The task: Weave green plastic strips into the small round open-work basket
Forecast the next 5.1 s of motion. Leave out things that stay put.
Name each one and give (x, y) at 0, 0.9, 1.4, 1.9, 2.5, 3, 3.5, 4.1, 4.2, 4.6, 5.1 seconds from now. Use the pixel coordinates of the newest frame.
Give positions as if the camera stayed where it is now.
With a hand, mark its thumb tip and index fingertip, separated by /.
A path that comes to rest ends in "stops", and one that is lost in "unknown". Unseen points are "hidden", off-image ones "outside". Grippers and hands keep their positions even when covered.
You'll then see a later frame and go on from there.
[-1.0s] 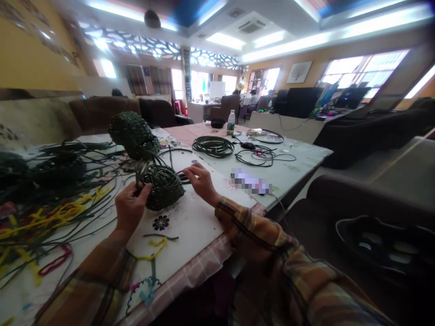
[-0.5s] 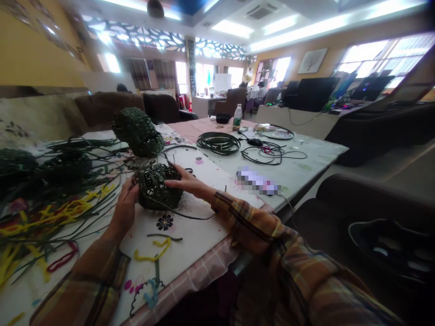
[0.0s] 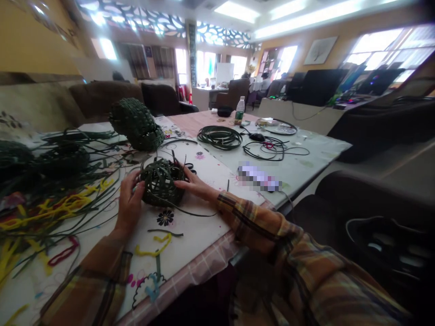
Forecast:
small round green open-work basket: (162, 183) (162, 182) (162, 181) (163, 181) (151, 181) (157, 179) (162, 177) (155, 176) (152, 174) (156, 177) (152, 179)
long green plastic strip: (190, 213) (192, 213) (192, 211) (188, 217) (184, 224) (187, 223) (190, 222) (186, 188) (177, 142) stops
left hand: (143, 182)/(142, 172) (157, 192)/(151, 191) (165, 193)/(156, 193) (161, 194)/(150, 183) (122, 180)/(125, 172) unknown

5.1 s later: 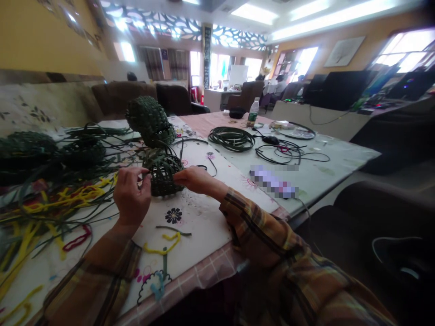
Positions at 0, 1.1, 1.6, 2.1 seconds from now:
left hand: (151, 175)/(150, 172) (170, 179)/(164, 183) (166, 176)/(165, 179) (163, 175)/(163, 179)
right hand: (176, 181)/(178, 187) (173, 176)/(178, 174) (166, 177)/(172, 181) (179, 169)/(183, 173)

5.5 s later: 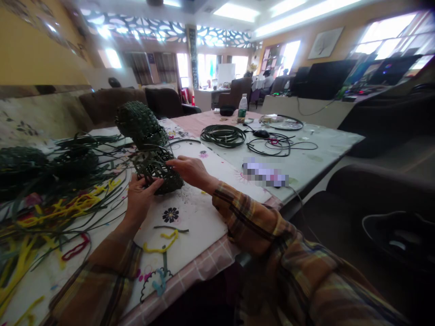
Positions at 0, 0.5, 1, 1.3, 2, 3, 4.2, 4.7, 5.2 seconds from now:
small round green open-work basket: (160, 171) (160, 172) (163, 172) (162, 171) (163, 174) (163, 176) (166, 175) stops
long green plastic strip: (184, 140) (183, 140) (184, 140) (135, 167) (186, 140) (185, 141) (183, 142) (183, 141) (170, 144)
right hand: (173, 167)/(166, 165) (173, 168)/(173, 170) (175, 171)/(175, 172) (173, 171)/(173, 174) (175, 173)/(172, 175) (170, 170)/(166, 169) (178, 169)/(174, 169) (182, 165)/(181, 168) (174, 148)/(180, 155)

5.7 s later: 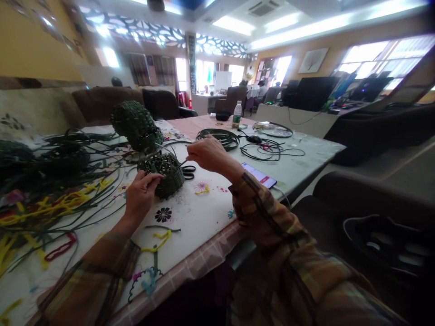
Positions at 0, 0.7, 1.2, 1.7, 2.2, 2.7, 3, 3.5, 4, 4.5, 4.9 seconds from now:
long green plastic strip: (182, 162) (185, 166) (185, 165) (185, 165) (185, 165) (186, 165) (187, 163) (175, 143) (183, 152) (185, 163) (184, 167)
left hand: (159, 179)/(163, 178) (163, 179)/(164, 175) (162, 184)/(157, 169) (160, 182)/(156, 171) (159, 180)/(162, 173) (152, 180)/(150, 169) (153, 180)/(151, 169) (155, 178)/(155, 174) (151, 179)/(151, 170) (153, 180)/(150, 169) (156, 180)/(153, 175)
right hand: (186, 157)/(191, 162) (186, 163)/(191, 167) (186, 162)/(191, 165) (186, 162)/(191, 166) (186, 161)/(191, 165) (189, 159)/(193, 164) (191, 156)/(195, 162) (176, 141)/(178, 146) (183, 145)/(187, 149) (186, 159)/(192, 161) (185, 174)/(190, 174)

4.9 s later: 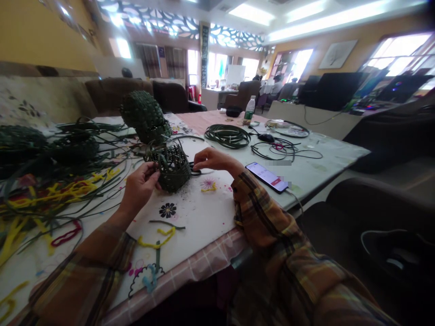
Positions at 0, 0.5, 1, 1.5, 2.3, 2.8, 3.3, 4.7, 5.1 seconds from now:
long green plastic strip: (192, 162) (186, 137) (165, 139) (172, 138) (199, 173) (196, 184) (190, 162) (220, 164) (224, 170)
left hand: (162, 173)/(160, 168) (165, 174)/(159, 173) (164, 173)/(159, 173) (164, 173)/(159, 173) (168, 172)/(166, 174) (161, 169)/(156, 177) stops
right hand: (192, 169)/(197, 170) (189, 188)/(192, 192) (170, 154)/(174, 168) (159, 161)/(170, 165) (169, 163)/(176, 167) (165, 179)/(165, 177) (180, 165)/(176, 160) (185, 171)/(187, 171) (188, 169)/(193, 172)

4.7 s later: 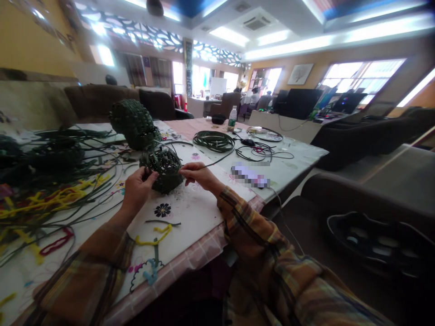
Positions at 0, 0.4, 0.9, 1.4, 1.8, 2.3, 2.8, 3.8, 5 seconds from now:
long green plastic strip: (209, 165) (213, 170) (208, 160) (158, 120) (154, 113) (158, 101) (174, 107) (202, 144) (202, 149)
right hand: (178, 172)/(180, 173) (180, 171)/(185, 174) (178, 162)/(185, 168) (157, 143)/(162, 147) (153, 142)/(157, 142) (156, 140)/(161, 143) (165, 140)/(169, 145) (179, 156)/(185, 162) (177, 159)/(183, 164)

